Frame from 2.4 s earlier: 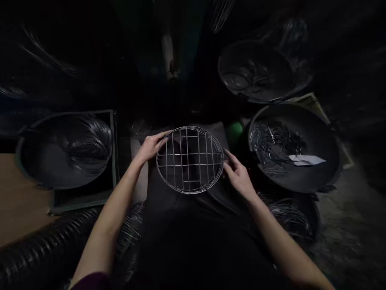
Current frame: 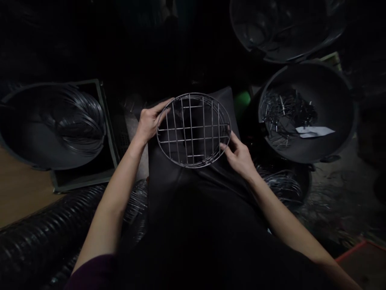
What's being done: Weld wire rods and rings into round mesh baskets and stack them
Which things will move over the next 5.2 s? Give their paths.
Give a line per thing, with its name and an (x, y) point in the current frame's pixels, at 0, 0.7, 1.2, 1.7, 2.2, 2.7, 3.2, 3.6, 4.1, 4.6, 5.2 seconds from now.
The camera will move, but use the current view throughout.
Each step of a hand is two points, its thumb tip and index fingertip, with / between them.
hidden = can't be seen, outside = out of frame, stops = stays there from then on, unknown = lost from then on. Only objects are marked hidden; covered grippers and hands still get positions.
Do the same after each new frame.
round wire mesh basket: (194, 130) (192, 129) (190, 132) (196, 108) (204, 113) (198, 117) (193, 96) (184, 83) (183, 49) (178, 37) (175, 45)
short wire rod: hidden hidden hidden hidden hidden (302, 98) (226, 109) (187, 92) (183, 52) (177, 26) hidden
left hand: (172, 112)/(173, 102) (170, 113)/(171, 103) (180, 100)/(183, 88) (184, 131)/(188, 84) (194, 136)/(187, 94) (189, 136)/(190, 104) (183, 119)/(182, 81) (173, 109)/(168, 67) (170, 87)/(164, 30) (165, 73)/(158, 11) (162, 68)/(157, 11)
right hand: (221, 145)/(225, 127) (201, 165)/(223, 140) (282, 116)/(283, 115) (290, 109)/(291, 103) unknown

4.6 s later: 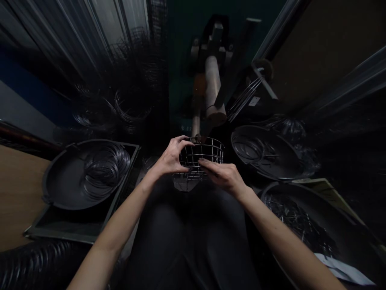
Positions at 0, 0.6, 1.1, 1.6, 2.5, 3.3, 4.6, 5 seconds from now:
round wire mesh basket: (201, 158) (198, 160) (197, 155) (197, 153) (193, 146) (195, 175) (196, 159) (195, 149)
left hand: (188, 168)/(193, 146) (188, 165)/(193, 145) (189, 160)/(192, 139) (190, 153)/(193, 132) (178, 157)/(165, 132) (187, 185)/(191, 165) (194, 161)/(193, 140) (193, 149)/(193, 130)
right hand: (205, 169)/(196, 162) (209, 164)/(208, 159) (209, 156)/(210, 156) (210, 147)/(213, 149) (239, 198)/(240, 187) (199, 188)/(202, 187) (208, 159)/(207, 156) (208, 147)/(208, 146)

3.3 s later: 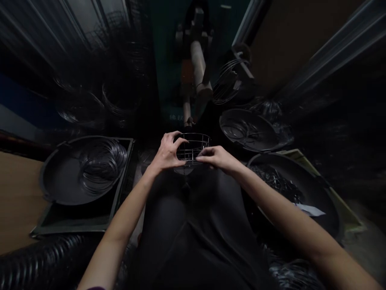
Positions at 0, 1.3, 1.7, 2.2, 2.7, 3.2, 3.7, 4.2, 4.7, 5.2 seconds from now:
round wire mesh basket: (192, 151) (191, 139) (189, 131) (188, 129) (185, 131) (186, 133) (194, 149) (195, 150) (194, 140) (193, 139)
short wire rod: hidden hidden hidden hidden hidden hidden (265, 165) (199, 149) (195, 136) hidden
left hand: (185, 161)/(187, 143) (189, 140)/(186, 122) (187, 131)/(185, 114) (177, 142)/(165, 116) (174, 145)/(159, 115) (176, 149)/(163, 120) (188, 158)/(185, 138) (189, 162)/(190, 143) (188, 150)/(188, 131) (188, 145)/(188, 127)
right hand: (196, 159)/(198, 160) (201, 137)/(200, 135) (200, 127)/(200, 127) (254, 164)/(254, 165) (251, 192)/(250, 186) (267, 175)/(266, 173) (259, 165)/(257, 161) (198, 160)/(195, 151) (197, 147)/(192, 141) (197, 141)/(193, 135)

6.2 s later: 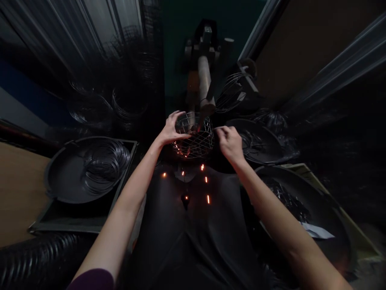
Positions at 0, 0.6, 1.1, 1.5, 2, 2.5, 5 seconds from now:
round wire mesh basket: (193, 136) (189, 148) (197, 152) (198, 150) (198, 149) (198, 145) (191, 159)
left hand: (187, 139)/(182, 116) (182, 156)/(172, 129) (192, 159)/(191, 142) (194, 158)/(193, 140) (192, 157)/(192, 139) (192, 152)/(192, 134) (181, 171)/(176, 140)
right hand: (219, 129)/(215, 133) (218, 175)/(214, 166) (197, 160)/(194, 150) (201, 159)/(196, 152) (200, 155)/(197, 149) (199, 151)/(197, 145) (273, 198)/(279, 192)

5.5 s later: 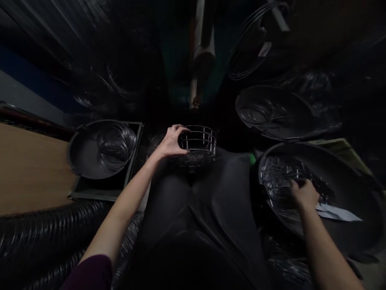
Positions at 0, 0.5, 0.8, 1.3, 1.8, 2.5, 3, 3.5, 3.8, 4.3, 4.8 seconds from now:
round wire mesh basket: (197, 145) (194, 141) (197, 139) (196, 136) (195, 129) (192, 124) (189, 114) (191, 111) (182, 127) (193, 130) (193, 122)
short wire rod: (298, 180) (301, 178) (234, 168) (197, 134) (195, 124) hidden hidden hidden hidden hidden hidden
left hand: (187, 152)/(188, 131) (186, 149)/(182, 125) (192, 146)/(191, 127) (188, 147)/(188, 127) (188, 139)/(188, 118) (187, 128)/(186, 107) (188, 114)/(184, 93) (175, 126)/(162, 99) (172, 137)/(164, 109) (184, 141)/(185, 120) (187, 131)/(187, 110)
right hand: (286, 179)/(291, 179) (290, 174)/(295, 171) (236, 164)/(238, 163) (196, 146)/(192, 139) (197, 135)/(193, 132) (200, 123)/(200, 120) (199, 107)/(203, 106) (231, 163)/(230, 171) (221, 166)/(218, 158) (195, 140)/(190, 132) (198, 128)/(193, 124)

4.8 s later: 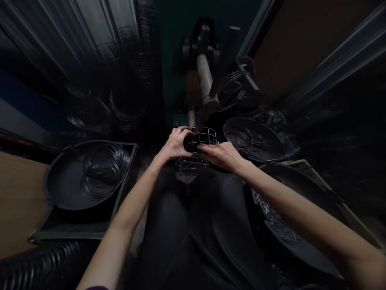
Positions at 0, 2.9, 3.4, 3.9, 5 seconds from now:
round wire mesh basket: (198, 147) outside outside hidden hidden
left hand: (193, 155)/(194, 137) outside outside (185, 191)/(186, 185) (170, 169)/(177, 157)

